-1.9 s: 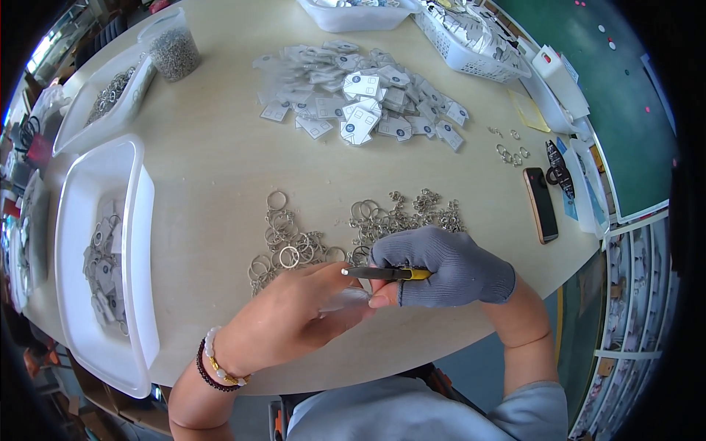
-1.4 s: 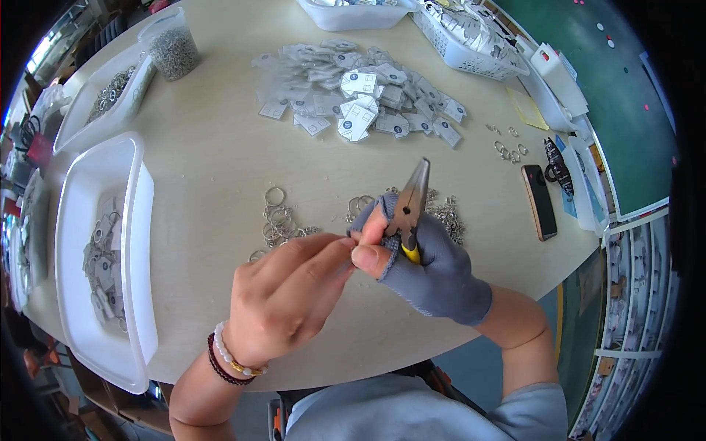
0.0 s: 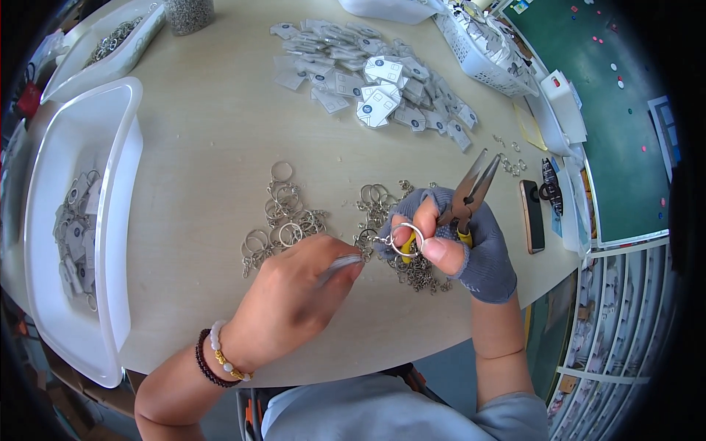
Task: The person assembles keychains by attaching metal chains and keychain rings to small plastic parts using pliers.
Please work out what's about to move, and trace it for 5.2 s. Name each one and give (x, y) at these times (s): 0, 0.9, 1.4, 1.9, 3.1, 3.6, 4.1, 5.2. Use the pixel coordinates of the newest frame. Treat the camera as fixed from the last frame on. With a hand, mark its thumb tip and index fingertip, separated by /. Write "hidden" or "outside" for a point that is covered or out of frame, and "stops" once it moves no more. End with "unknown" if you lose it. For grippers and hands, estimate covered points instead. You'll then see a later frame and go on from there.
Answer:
yellow-handled pliers: (463, 206) (464, 184) (365, 257) (357, 259) (365, 253) (482, 178) (444, 189) (463, 187)
house-shaped plastic tag: (340, 266) (321, 252) (306, 267) (305, 266) (294, 268) hidden hidden hidden
metal key ring with chain: (404, 239) (339, 256) (334, 262) (333, 262) (335, 262) hidden hidden hidden
left hand: (350, 277)/(352, 264) (320, 256)/(334, 230) (293, 262)/(310, 233) (289, 259)/(308, 236) (278, 264)/(307, 229) (41, 210)/(11, 169) (365, 98)/(359, 54) (345, 127)/(376, 96)
right hand: (424, 249)/(419, 238) (450, 219)/(416, 193) (380, 276)/(367, 220) (361, 284)/(372, 257) (371, 274)/(396, 248) (477, 188)/(477, 179) (449, 202)/(455, 194) (465, 200)/(468, 190)

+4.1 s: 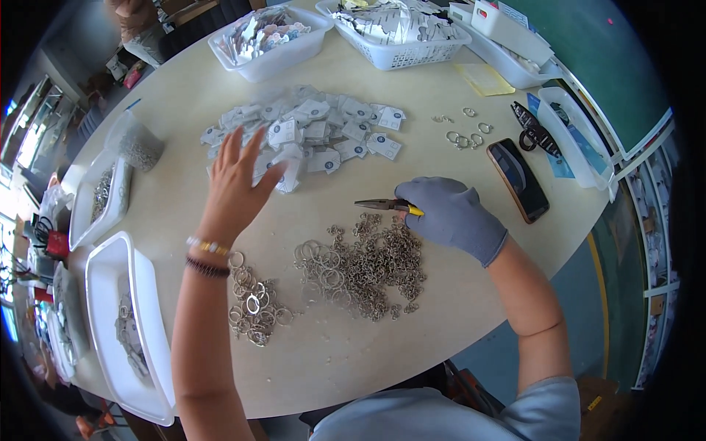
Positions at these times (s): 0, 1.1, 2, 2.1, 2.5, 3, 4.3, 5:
yellow-handled pliers: (395, 205) (414, 194) (405, 206) (401, 219) (360, 280) (329, 286) (319, 255) (316, 267)
house-shaped plastic tag: hidden hidden (274, 210) (279, 225) (295, 291) (293, 321) (284, 317) (285, 320)
heap of white plastic tags: (298, 132) (294, 151) stops
left hand: (281, 167)/(260, 131) (273, 201)/(281, 166) (249, 215)/(259, 206) (259, 234)/(265, 224) (311, 305)/(290, 281) (302, 327)/(299, 308) (288, 324)/(286, 315) (289, 325)/(285, 317)
right hand: (404, 215)/(409, 204) (421, 206)/(421, 193) (394, 222)/(406, 218) (384, 241)/(393, 235) (336, 311)/(347, 302) (301, 312)/(305, 297) (303, 294)/(302, 286) (302, 307)/(301, 304)

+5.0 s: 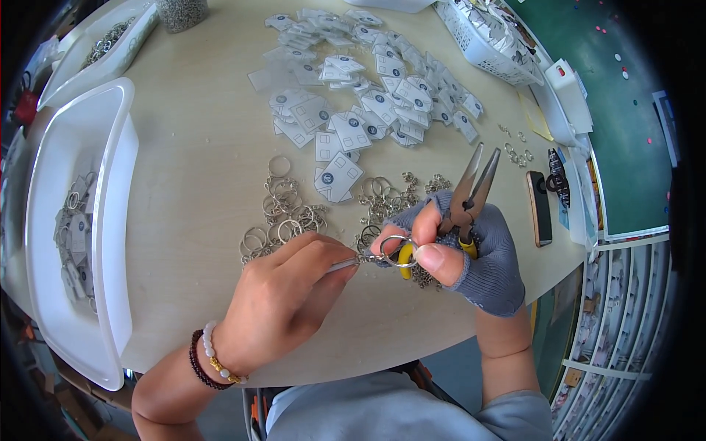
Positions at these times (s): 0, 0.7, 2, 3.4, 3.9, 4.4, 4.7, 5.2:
yellow-handled pliers: (464, 209) (424, 187) (382, 247) (462, 166) (474, 165) (475, 143) (478, 144) (410, 224)
house-shaped plastic tag: (340, 267) (288, 262) (289, 278) hidden hidden hidden hidden hidden
house-shaped plastic tag: (338, 178) (338, 178) (338, 178) (338, 178) (323, 156) (292, 200) (320, 223) (349, 258)
metal key ring with chain: (396, 251) (314, 241) (307, 238) hidden hidden hidden hidden hidden
left hand: (342, 275)/(345, 263) (290, 254)/(298, 227) (280, 279)/(303, 240) (321, 184)/(325, 137) (299, 173)/(312, 140) (282, 197)/(269, 167) (299, 213)/(290, 191) (348, 269)/(348, 236)
right hand: (417, 253)/(415, 250) (427, 250)/(382, 194) (395, 273)/(392, 220) (461, 183)/(463, 174) (475, 179)/(472, 171) (470, 156)/(471, 154) (468, 153)/(471, 151) (384, 266)/(394, 258)

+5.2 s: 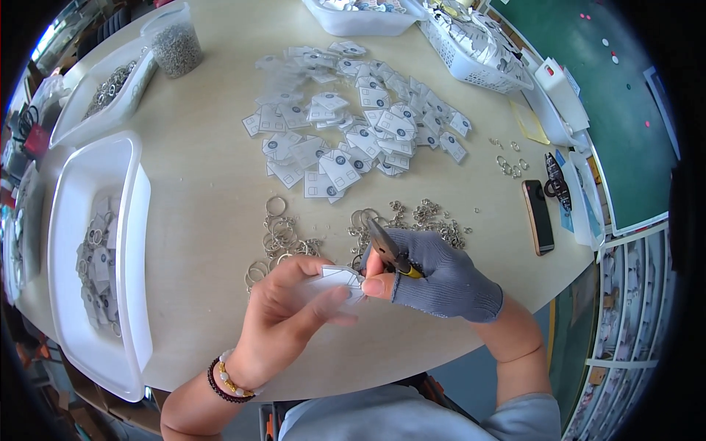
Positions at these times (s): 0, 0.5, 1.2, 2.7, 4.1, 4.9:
yellow-handled pliers: (389, 252) (401, 259) (353, 268) (538, 186) (474, 150) (494, 202)
house-shaped plastic tag: (333, 287) (338, 301) (245, 265) (327, 299) (322, 297) (337, 300)
metal key ring with chain: hidden hidden hidden (499, 196) (455, 166) (450, 241)
left hand: (335, 295)/(334, 267) (341, 308)/(350, 291) (258, 255)/(268, 244) (334, 300)/(336, 288) (330, 294)/(332, 284) (329, 307)/(343, 285)
right hand: (367, 291)/(377, 284) (355, 299)/(366, 293) (366, 277)/(373, 262) (518, 198)/(512, 193) (465, 163)/(467, 171) (473, 232)/(460, 218)

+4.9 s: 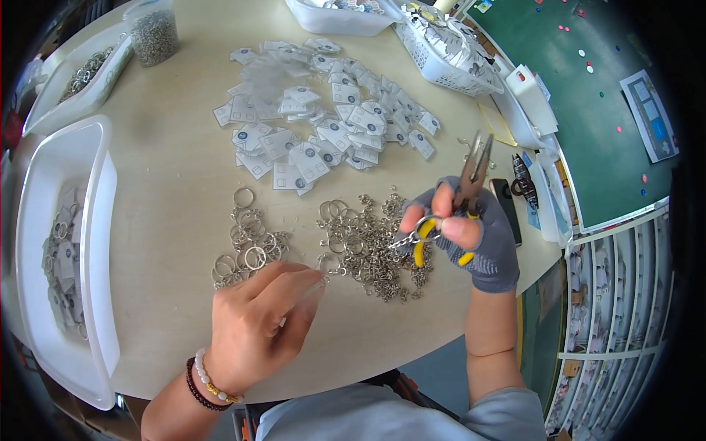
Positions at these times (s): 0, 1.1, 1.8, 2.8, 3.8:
yellow-handled pliers: (468, 192) (407, 242) (404, 206) (340, 270) (316, 282)
house-shaped plastic tag: (309, 293) (316, 297) (289, 290) (271, 306) (263, 300)
metal key ring with chain: (424, 230) (347, 275) (299, 274) (285, 274) (269, 261)
left hand: (300, 301)/(315, 278) (313, 298)/(321, 284) (282, 295)/(300, 257) (274, 297)/(287, 271) (260, 284)/(274, 267)
right hand: (447, 221)/(433, 208) (363, 285)/(364, 275) (412, 243)/(376, 223) (338, 292)/(341, 255) (324, 302)/(339, 280)

